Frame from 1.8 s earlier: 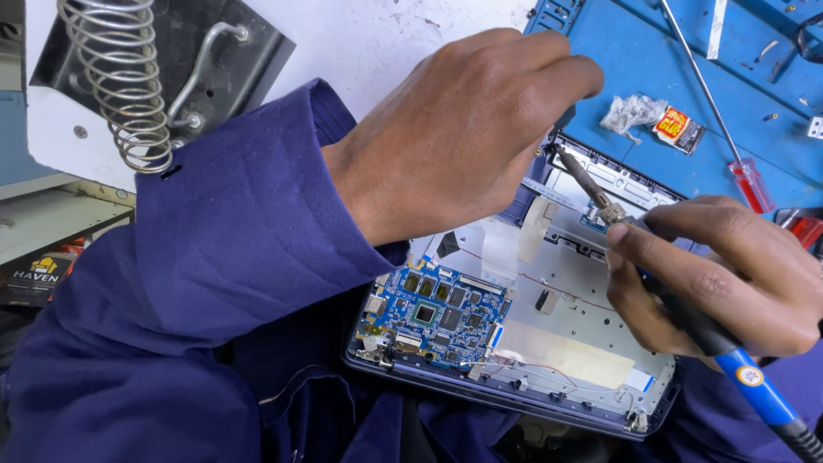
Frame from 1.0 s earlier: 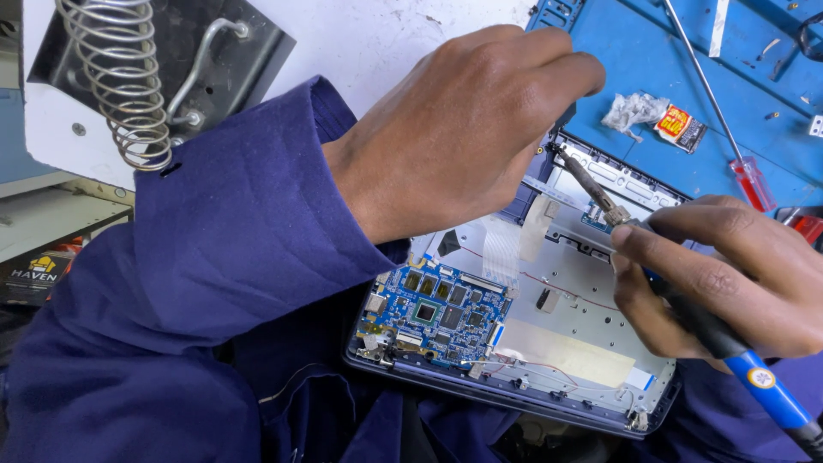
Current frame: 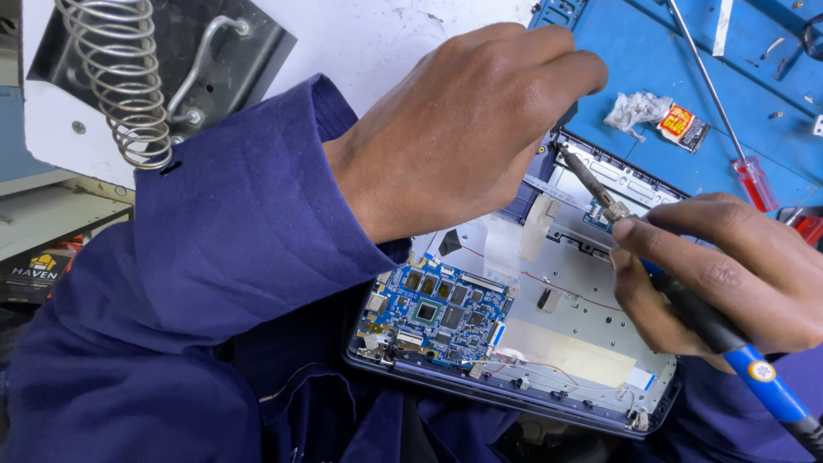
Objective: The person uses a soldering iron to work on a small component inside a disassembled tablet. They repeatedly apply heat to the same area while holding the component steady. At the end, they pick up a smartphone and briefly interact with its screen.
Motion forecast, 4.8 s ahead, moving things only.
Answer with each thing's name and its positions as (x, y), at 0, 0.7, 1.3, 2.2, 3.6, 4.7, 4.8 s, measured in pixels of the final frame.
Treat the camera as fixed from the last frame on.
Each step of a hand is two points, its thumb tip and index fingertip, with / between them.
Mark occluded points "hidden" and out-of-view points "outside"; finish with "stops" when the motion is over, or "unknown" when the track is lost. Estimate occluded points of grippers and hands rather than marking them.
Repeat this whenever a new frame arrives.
blue and black soldering iron: (701, 318) (704, 315) outside (805, 238) (792, 253) (779, 249) (777, 251)
small black plastic piece: (567, 116) (565, 116) (558, 91) (546, 49) stops
left hand: (514, 110)/(573, 107) (516, 110)/(574, 104) (517, 105)/(612, 51) (575, 79)/(569, 59) (583, 96)/(574, 61) (584, 100)/(575, 60) (583, 82)/(573, 54)
right hand: (629, 237)/(622, 226) (626, 238)/(624, 222) (792, 238)/(770, 174) (683, 234)/(707, 179) (694, 242)/(700, 189) (683, 236)/(693, 185) (681, 236)/(697, 189)

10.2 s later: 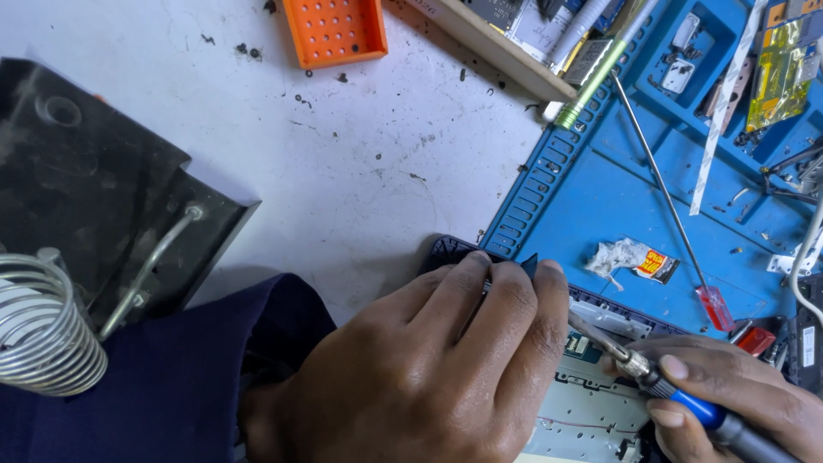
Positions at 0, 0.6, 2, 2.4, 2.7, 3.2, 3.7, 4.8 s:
blue and black soldering iron: (745, 439) (738, 437) (732, 439) (736, 440) (726, 437) (736, 438) (734, 439) (729, 440)
left hand: (568, 317)/(558, 281) (565, 308)/(553, 282) (569, 315)/(561, 281) (566, 301)/(556, 277) (568, 306)/(556, 279) (563, 300)/(556, 277) (560, 295)/(555, 278) (565, 312)/(557, 278)
right hand: (657, 403)/(665, 346) (650, 398)/(658, 342) (646, 401)/(653, 346) (646, 403)/(655, 347) (642, 396)/(650, 344) (650, 401)/(659, 348) (650, 396)/(661, 347) (641, 403)/(654, 351)

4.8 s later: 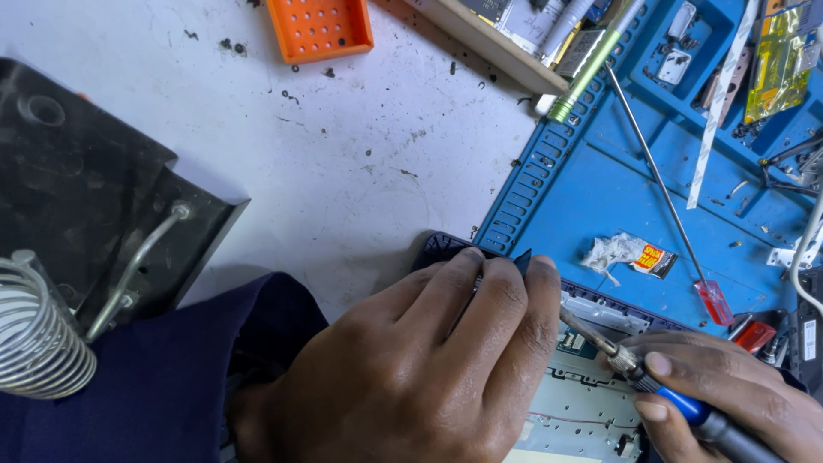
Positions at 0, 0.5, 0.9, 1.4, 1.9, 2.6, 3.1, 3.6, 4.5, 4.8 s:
blue and black soldering iron: (728, 437) (726, 435) (730, 436) (722, 435) (767, 441) (704, 416) (700, 417) (717, 417) (718, 420) (708, 415)
small black plastic piece: (522, 261) (522, 262) (521, 261) (522, 263) (531, 265) (546, 261) stops
left hand: (559, 312)/(550, 277) (563, 309)/(549, 281) (559, 303)/(549, 279) (560, 305)/(548, 277) (559, 303)/(548, 276) (549, 294)/(573, 271) (543, 299)/(569, 270) (546, 295)/(568, 267) (547, 302)/(563, 269) (557, 311)/(565, 270)
right hand: (640, 400)/(652, 348) (640, 394)/(652, 342) (642, 395)/(654, 346) (634, 393)/(645, 342) (687, 404)/(695, 352) (609, 394)/(626, 338) (613, 389)/(614, 342) (624, 392)/(634, 340) (635, 389)/(640, 347) (626, 385)/(629, 337)

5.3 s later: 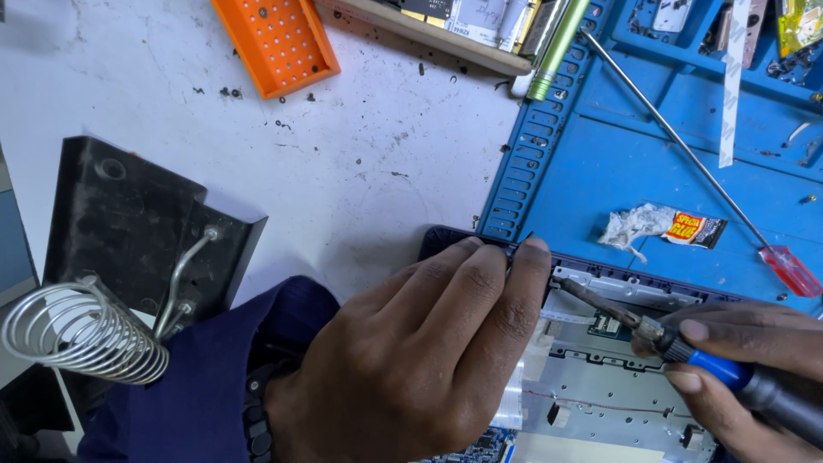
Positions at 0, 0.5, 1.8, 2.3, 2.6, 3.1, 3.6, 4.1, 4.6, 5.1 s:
blue and black soldering iron: (778, 396) (813, 387) (785, 385) (788, 388) (793, 389) outside hidden (37, 34) outside (67, 232)
small black plastic piece: (527, 239) (520, 242) (511, 244) (511, 243) (513, 242) hidden hidden hidden hidden hidden
left hand: (539, 279)/(539, 249) (534, 283)/(534, 250) (533, 283)/(530, 253) (534, 286)/(527, 254) (538, 285)/(529, 253) (519, 290)/(537, 251) outside outside outside outside
right hand: (677, 369)/(670, 314) (726, 372)/(746, 320) (683, 360)/(687, 329) (682, 367)/(690, 329) (691, 367)/(699, 329) (721, 347)/(749, 309) unknown

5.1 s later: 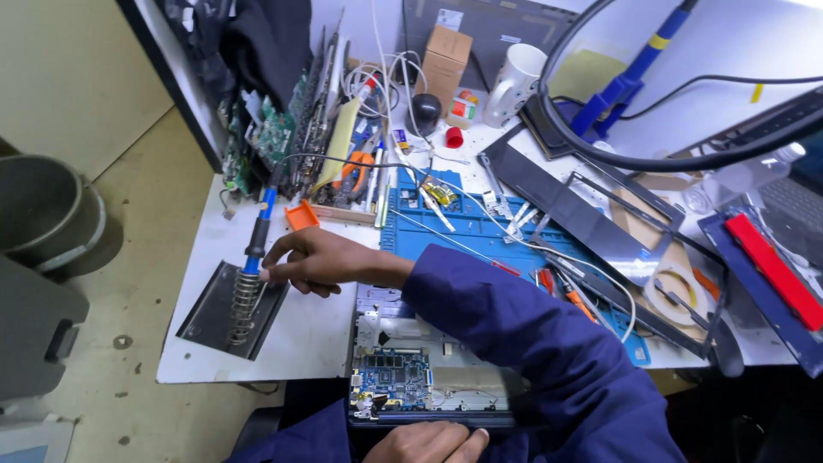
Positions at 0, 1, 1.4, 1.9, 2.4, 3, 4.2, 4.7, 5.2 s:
black smartphone: hidden hidden hidden (662, 201) (716, 362) (701, 351) (704, 374) (710, 377) (711, 384)
left hand: (482, 453)/(484, 433) (480, 439)/(487, 411) (468, 434)/(481, 399) outside/(491, 446) outside outside/(471, 441) (458, 456)/(476, 445) stops
right hand: (264, 277)/(265, 277) (561, 139)/(571, 143) (538, 143)/(572, 106) (649, 200)/(670, 186) (690, 401)/(724, 348) (676, 388)/(707, 341) (724, 379)/(712, 350) (718, 379)/(713, 357) (711, 373)/(709, 363)

